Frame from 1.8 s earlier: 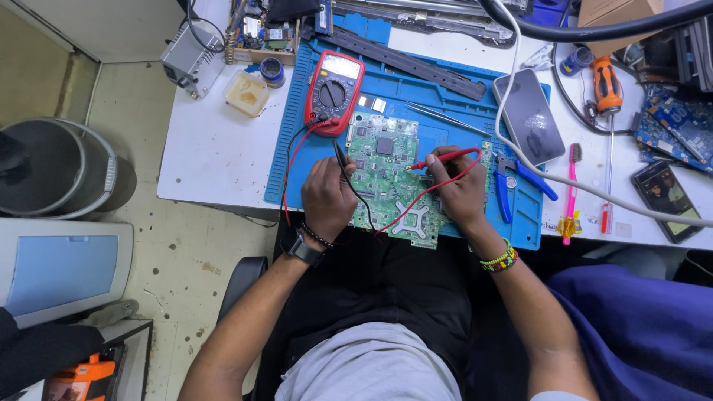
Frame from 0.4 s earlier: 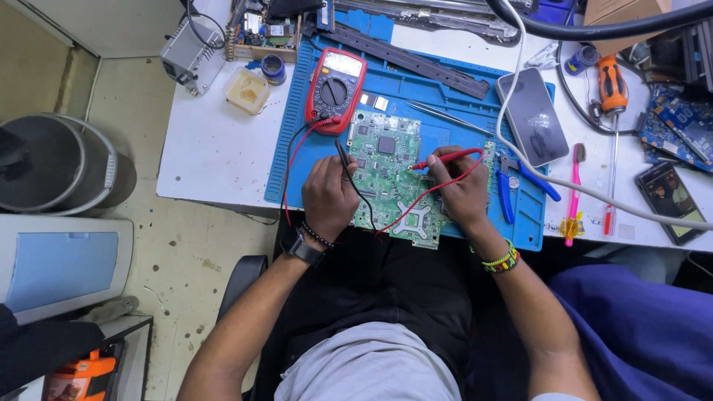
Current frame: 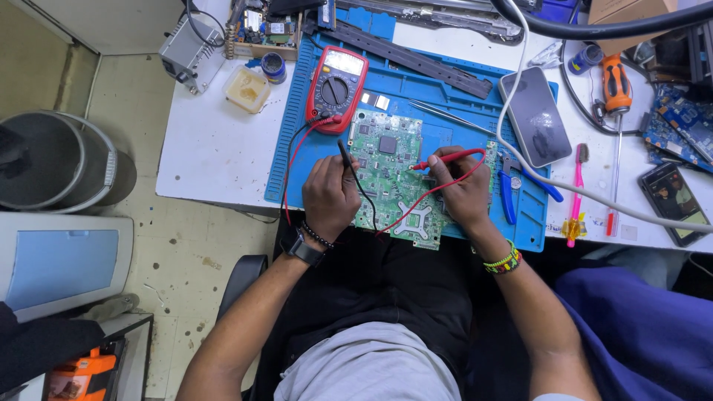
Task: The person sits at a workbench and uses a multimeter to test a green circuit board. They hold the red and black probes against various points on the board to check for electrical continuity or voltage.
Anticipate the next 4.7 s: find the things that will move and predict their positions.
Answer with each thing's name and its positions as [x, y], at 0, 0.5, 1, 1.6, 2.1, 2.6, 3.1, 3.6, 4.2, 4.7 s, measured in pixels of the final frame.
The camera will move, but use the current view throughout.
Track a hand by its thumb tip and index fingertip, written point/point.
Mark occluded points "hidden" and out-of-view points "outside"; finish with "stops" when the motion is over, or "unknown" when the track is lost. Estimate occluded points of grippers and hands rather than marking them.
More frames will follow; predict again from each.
black multimeter probe: [344, 155] [344, 154] [344, 155] [345, 155] [348, 155] [350, 153] [360, 155] stops
left hand: [353, 159]/[354, 165] [353, 160]/[355, 166] [354, 160]/[355, 165] [354, 161]/[355, 166] [354, 161]/[356, 166] [358, 161]/[357, 164] [367, 165]/[363, 167] stops

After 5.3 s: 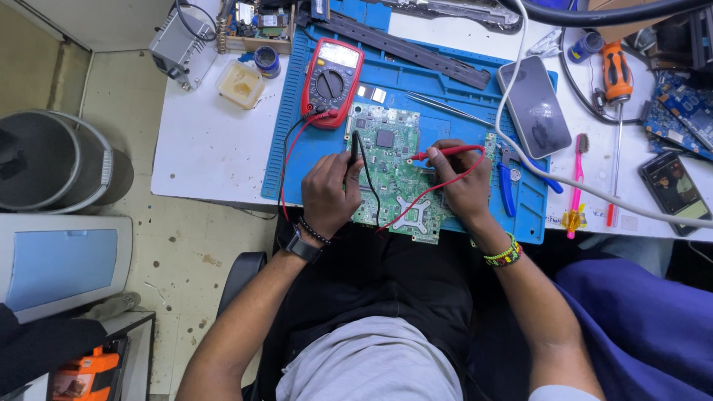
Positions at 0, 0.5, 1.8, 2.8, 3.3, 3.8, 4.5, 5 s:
red multimeter probe: [441, 153] [448, 152] [445, 163] [451, 167] stops
black multimeter probe: [354, 148] [353, 151] [355, 165] [335, 161] [333, 160] [341, 160] stops
right hand: [431, 147]/[429, 153] [435, 149]/[436, 149] [421, 164]/[431, 156] [426, 168]/[439, 163] [426, 167]/[439, 163] [426, 165]/[439, 166] stops

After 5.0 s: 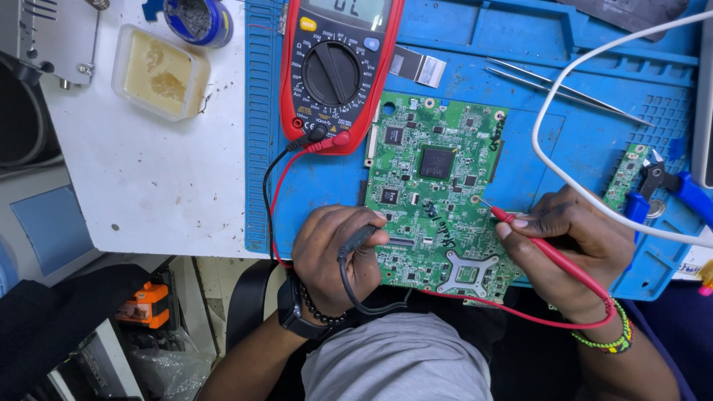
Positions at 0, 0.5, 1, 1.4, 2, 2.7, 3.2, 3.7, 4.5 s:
black multimeter probe: [358, 239] [365, 238] [363, 231] [347, 233] [349, 223] [362, 232] [365, 235] [365, 236] [356, 227]
left hand: [380, 236]/[382, 221] [378, 235]/[382, 235] [376, 246]/[382, 243] [367, 240]/[377, 240] [369, 230]/[379, 236] [375, 237]/[384, 240] [373, 240]/[385, 243] [375, 240]/[386, 243] [371, 233]/[382, 239]
right hand: [500, 222]/[522, 232] [499, 219]/[523, 234] [516, 240]/[518, 227] [512, 244]/[515, 239] [516, 236]/[521, 233] stops

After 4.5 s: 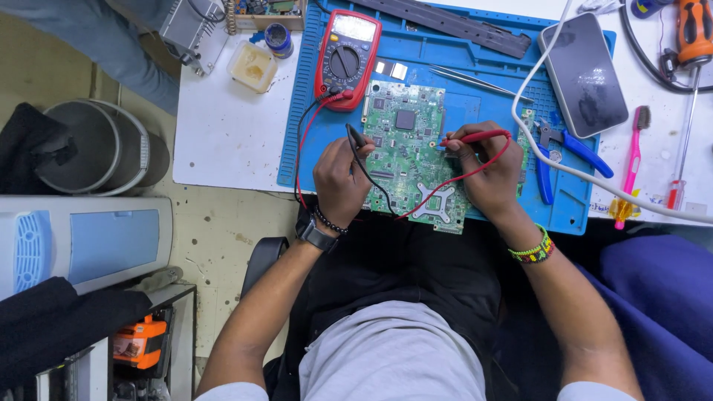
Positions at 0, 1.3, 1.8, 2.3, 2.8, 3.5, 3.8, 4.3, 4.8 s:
black multimeter probe: [355, 136] [352, 140] [354, 137] [356, 138] [356, 139] [340, 152] [345, 167] [325, 169] [338, 154]
left hand: [365, 142]/[372, 146] [361, 143]/[370, 147] [364, 141]/[371, 145] [365, 141]/[371, 145] [365, 140]/[371, 146] [363, 149]/[365, 153] [366, 160]/[368, 154] [358, 166]/[355, 165] [370, 154]/[369, 150]

